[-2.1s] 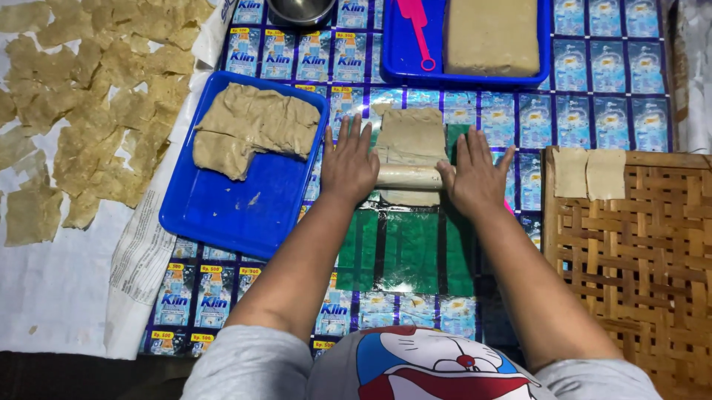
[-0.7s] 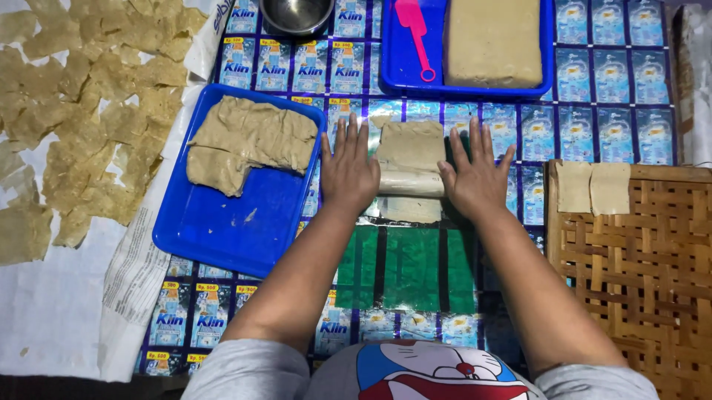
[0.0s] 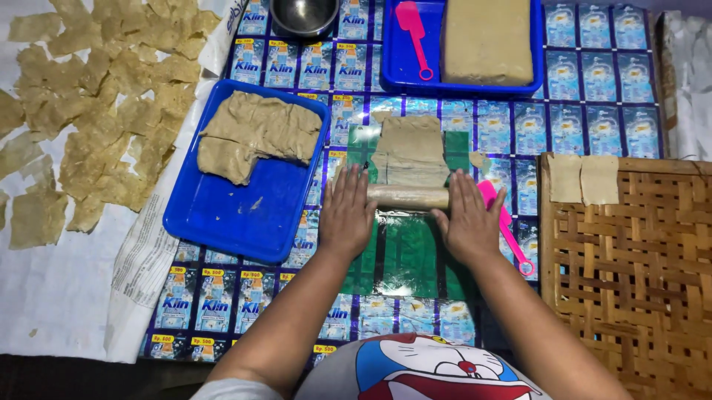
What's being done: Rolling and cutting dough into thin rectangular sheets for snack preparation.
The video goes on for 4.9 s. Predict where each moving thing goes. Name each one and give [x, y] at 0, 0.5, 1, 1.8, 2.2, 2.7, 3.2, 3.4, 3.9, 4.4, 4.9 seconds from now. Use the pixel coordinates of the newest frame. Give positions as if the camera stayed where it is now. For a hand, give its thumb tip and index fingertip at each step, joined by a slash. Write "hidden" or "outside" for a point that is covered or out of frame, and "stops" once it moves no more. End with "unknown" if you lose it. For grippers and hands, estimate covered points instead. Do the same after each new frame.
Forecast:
pale rolling pin: [407, 198] [413, 165] [410, 170] [361, 146] stops
pink plastic spatula: [505, 226] [498, 213] [493, 204] [458, 235] [450, 230] [449, 209] [450, 187] [487, 177] [510, 167] [497, 164] [469, 161]
left hand: [377, 203]/[366, 174] [382, 127]/[363, 107] [371, 206]/[360, 175] [356, 203]/[356, 186] stops
right hand: [434, 212]/[454, 177] [447, 132]/[461, 107] [490, 217]/[502, 194] [455, 226]/[464, 233] [447, 222]/[456, 227] [447, 203]/[456, 209] [448, 181]/[457, 188] [483, 183]/[491, 180] [496, 168]/[497, 173] [480, 165]/[481, 171] [451, 165]/[456, 169]

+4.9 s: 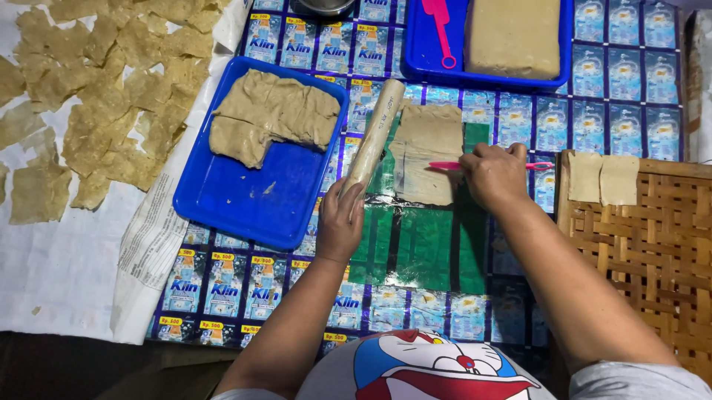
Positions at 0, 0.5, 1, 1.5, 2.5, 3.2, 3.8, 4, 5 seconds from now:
pink plastic spatula: [487, 167] [453, 163] [532, 200] [509, 203] [463, 198] [419, 234] [410, 232] [409, 230] [426, 227]
right hand: [464, 167]/[468, 172] [433, 163]/[434, 168] [508, 199]/[509, 204] [483, 201]/[487, 203] [439, 200]/[445, 202] [415, 228]/[427, 226] [408, 222]/[417, 217] [407, 218]/[415, 214] [420, 222]/[431, 217]

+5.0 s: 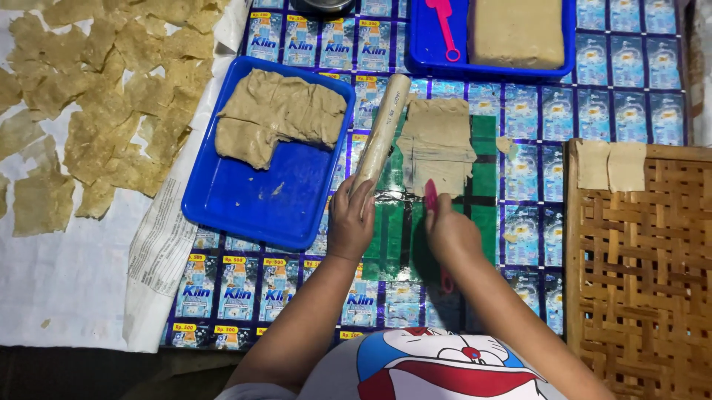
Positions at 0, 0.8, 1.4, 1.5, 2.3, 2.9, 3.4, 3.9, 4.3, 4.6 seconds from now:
pink plastic spatula: [435, 220] [504, 166] [461, 235] [470, 235] [452, 234] [445, 220] [488, 207] [481, 198] [467, 196] [488, 194]
left hand: [372, 199]/[374, 183] [369, 200]/[370, 184] [368, 198]/[369, 183] [368, 198]/[369, 182] [368, 198]/[369, 183] [368, 200]/[371, 182] [428, 196]/[435, 177] [434, 167]/[438, 169] [393, 146]/[428, 160] [432, 169]/[425, 162]
right hand: [429, 215]/[440, 210] [496, 172]/[493, 175] [456, 242]/[457, 239] [463, 239]/[465, 241] [441, 240]/[445, 239] [438, 228]/[441, 224] [471, 207]/[469, 218] [462, 205]/[467, 212] [447, 212]/[458, 203] [468, 215]/[483, 200]

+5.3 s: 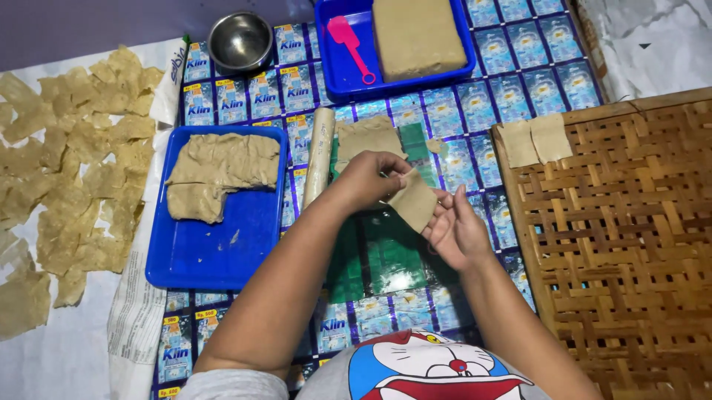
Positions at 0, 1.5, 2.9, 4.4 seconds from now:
pale rolling pin: [317, 167] [317, 167] [317, 167] [300, 155]
pink plastic spatula: hidden [483, 170] [483, 170] [398, 117]
small dough rectangle: [414, 201] [580, 158] [573, 153] [573, 153]
left hand: [400, 182]/[406, 175] [579, 136]/[592, 111] [555, 176]/[569, 154] [317, 174]/[319, 144]
right hand: [463, 189]/[432, 190] [615, 169]/[627, 153] [595, 223]/[594, 208] [417, 127]/[415, 117]

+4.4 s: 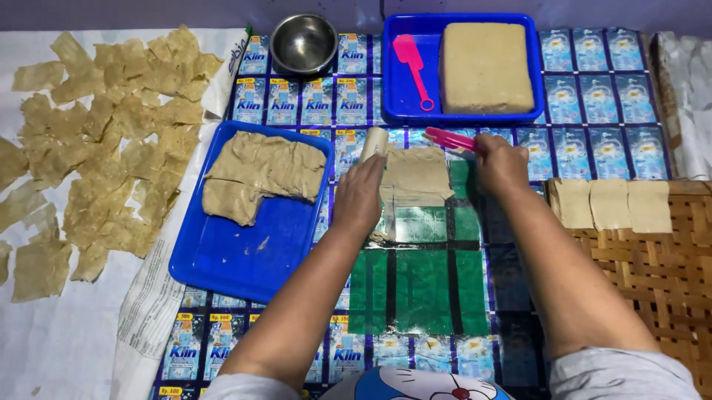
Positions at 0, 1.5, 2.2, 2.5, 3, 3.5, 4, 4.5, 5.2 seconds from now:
pale rolling pin: [365, 167] [413, 210] [408, 195] [407, 196] [409, 199] [409, 204] [408, 209] [411, 229] [408, 210]
pink plastic spatula: [472, 146] [499, 247] stops
left hand: [376, 187]/[384, 159] [379, 248]/[382, 209] [390, 192]/[374, 187] [381, 177]/[368, 182] [381, 174]/[370, 183] [377, 167]/[365, 148] [381, 186]/[372, 162] [387, 222]/[383, 198] [380, 193]/[374, 173]
right hand: [479, 155]/[478, 145] [471, 238]/[468, 185] [433, 191]/[450, 181] [435, 186]/[451, 186] [443, 181]/[453, 186] [443, 159]/[459, 132] [437, 181]/[447, 155] [438, 219]/[445, 191] [433, 187]/[442, 162]

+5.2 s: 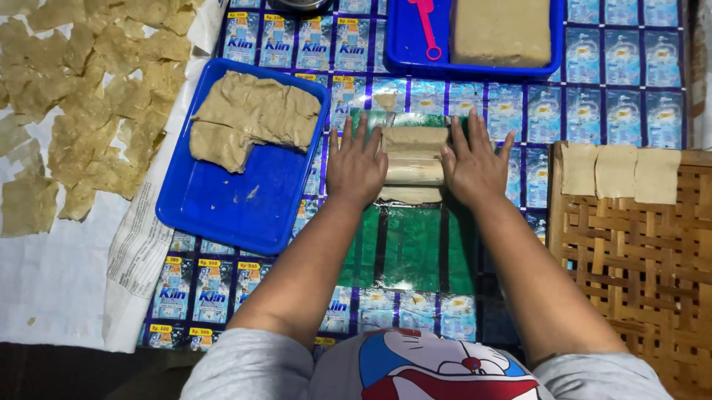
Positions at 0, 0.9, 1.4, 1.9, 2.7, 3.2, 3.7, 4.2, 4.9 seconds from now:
pale rolling pin: [414, 172] [412, 174] [415, 198] [411, 170] [408, 185] [409, 197] [411, 159] [409, 179] [366, 135]
pink plastic spatula: [510, 214] [510, 214] [510, 214] [510, 214] [510, 214] [510, 214] [510, 214] [510, 214] [499, 190]
left hand: [384, 151]/[379, 128] [382, 158]/[375, 130] [381, 202]/[374, 174] [383, 154]/[372, 127] [375, 176]/[370, 150] [376, 207]/[368, 178] [382, 135]/[371, 115] [386, 178]/[376, 150] [352, 194]/[329, 169]
right hand: [443, 148]/[455, 119] [441, 161]/[462, 130] [445, 209]/[465, 174] [441, 155]/[464, 124] [437, 182]/[453, 149] [436, 215]/[456, 180] [440, 137]/[461, 116] [436, 175]/[458, 146] [505, 185]/[510, 180]

